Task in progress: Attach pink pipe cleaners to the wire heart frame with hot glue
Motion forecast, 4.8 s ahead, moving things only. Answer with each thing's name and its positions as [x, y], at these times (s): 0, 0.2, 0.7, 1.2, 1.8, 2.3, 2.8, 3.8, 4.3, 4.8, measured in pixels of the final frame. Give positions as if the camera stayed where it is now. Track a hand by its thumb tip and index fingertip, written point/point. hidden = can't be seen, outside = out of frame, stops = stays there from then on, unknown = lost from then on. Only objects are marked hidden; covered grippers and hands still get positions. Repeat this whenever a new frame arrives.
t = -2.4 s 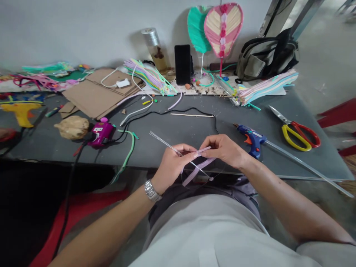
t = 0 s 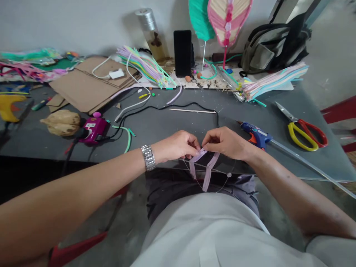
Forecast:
wire heart frame with pink pipe cleaners: [207, 169] [208, 169] [210, 172] [213, 172] [209, 167] [197, 157] [200, 158] [202, 161] [202, 160] [202, 157]
blue hot glue gun: [257, 135] [257, 135] [257, 135] [257, 135] [257, 133] [258, 131] [244, 144] [217, 169] stops
left hand: [199, 155]/[201, 154] [201, 155]/[202, 155] [203, 159]/[204, 159] [206, 160]/[204, 160] [197, 158]/[195, 158] [183, 151]/[181, 149] [184, 152]/[186, 150] [187, 155]/[189, 152] stops

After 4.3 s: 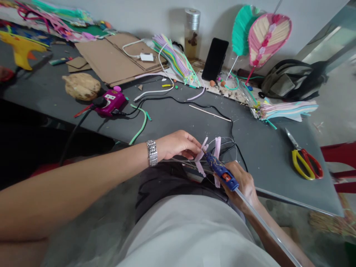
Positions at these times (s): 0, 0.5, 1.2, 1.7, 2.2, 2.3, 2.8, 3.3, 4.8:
wire heart frame with pink pipe cleaners: [215, 161] [216, 158] [217, 156] [218, 155] [219, 155] [219, 156] [220, 163] [219, 165] [219, 170]
blue hot glue gun: [224, 174] [224, 173] [223, 175] [225, 174] [227, 174] [231, 174] [246, 166] [243, 156] [231, 137]
left hand: [202, 153]/[202, 151] [203, 153]/[202, 151] [203, 153]/[203, 152] [204, 154]/[204, 151] [204, 154]/[204, 151] [204, 154]/[205, 152] [205, 154]/[206, 152] [208, 155]/[209, 153] [207, 158]/[209, 158]
right hand: [223, 175]/[222, 176] [222, 175]/[223, 177] [222, 175]/[223, 178] [222, 175]/[224, 176] [221, 176]/[223, 175] [222, 177]/[224, 175] [233, 173]/[237, 173] [234, 165]/[235, 165] [226, 150]/[251, 152]

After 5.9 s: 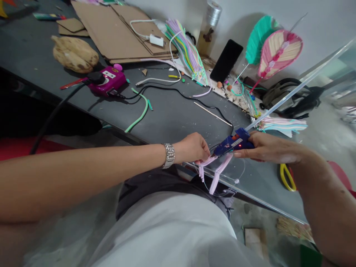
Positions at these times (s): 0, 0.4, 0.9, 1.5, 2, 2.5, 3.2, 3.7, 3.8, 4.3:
wire heart frame with pink pipe cleaners: [216, 173] [216, 173] [216, 172] [216, 172] [217, 173] [220, 168] [220, 158] [220, 155] [222, 156] [224, 161]
blue hot glue gun: [236, 142] [236, 142] [236, 142] [237, 142] [256, 140] [281, 153] [270, 158] [264, 158] stops
right hand: [231, 156]/[247, 156] [231, 155]/[246, 157] [232, 155]/[243, 158] [235, 158]/[243, 157] [251, 150]/[245, 151] [275, 157]/[265, 158] [264, 159]/[260, 160] [270, 164]/[271, 166] [267, 157]/[267, 156] [216, 140]/[217, 142]

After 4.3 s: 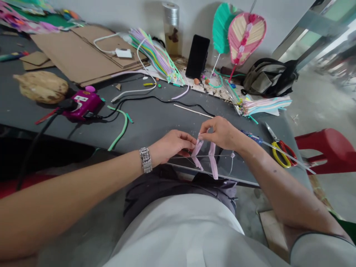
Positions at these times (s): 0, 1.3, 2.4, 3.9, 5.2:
wire heart frame with pink pipe cleaners: [211, 156] [211, 157] [209, 163] [217, 132] [204, 133]
left hand: [195, 147]/[198, 145] [199, 149]/[197, 151] [199, 147]/[200, 150] [200, 145]/[196, 143] [194, 151]/[192, 155]
right hand: [199, 137]/[201, 139] [203, 139]/[204, 143] [206, 148]/[203, 155] [195, 166]/[195, 168] [204, 169]/[203, 174]

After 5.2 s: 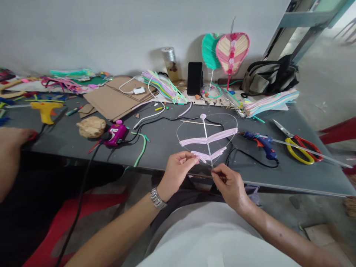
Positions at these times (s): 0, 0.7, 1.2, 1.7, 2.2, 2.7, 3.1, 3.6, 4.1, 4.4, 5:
left hand: [200, 158]/[199, 162] [199, 158]/[197, 161] [201, 160]/[201, 163] [201, 160]/[199, 164] [199, 160]/[198, 164] [200, 158]/[199, 160] [205, 163]/[204, 166] [204, 165]/[203, 169] [205, 163]/[204, 165] [197, 158]/[196, 161] [196, 159]/[194, 164]
right hand: [213, 174]/[214, 179] [210, 176]/[212, 178] [211, 162]/[213, 170] [209, 163]/[213, 170] [216, 159]/[210, 169] [209, 168]/[208, 172] [208, 169]/[208, 175] [207, 171]/[208, 178] [209, 168]/[208, 173] stops

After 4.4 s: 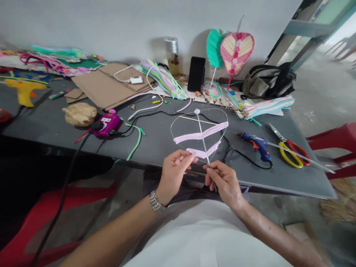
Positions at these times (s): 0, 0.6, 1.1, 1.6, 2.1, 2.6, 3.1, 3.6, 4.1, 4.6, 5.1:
wire heart frame with pink pipe cleaners: [202, 136] [200, 139] [203, 136] [201, 138] [200, 137] [198, 136] [196, 134] [203, 137] [202, 139] [199, 135] [196, 131]
left hand: [195, 155]/[194, 158] [194, 156]/[192, 161] [196, 156]/[195, 159] [194, 156]/[191, 159] [194, 156]/[192, 159] [210, 166]/[208, 167] [210, 164]/[205, 166] [213, 170]/[208, 168] [213, 170]/[206, 172] [211, 167]/[207, 167] [206, 162]/[201, 163]
right hand: [207, 168]/[205, 171] [206, 169]/[204, 173] [208, 167]/[206, 171] [207, 169]/[204, 172] [206, 167]/[204, 171] [208, 168]/[208, 176] [207, 168]/[205, 173] [210, 163]/[211, 167] [209, 164]/[211, 169] [210, 162]/[210, 163] [200, 174]/[204, 179]

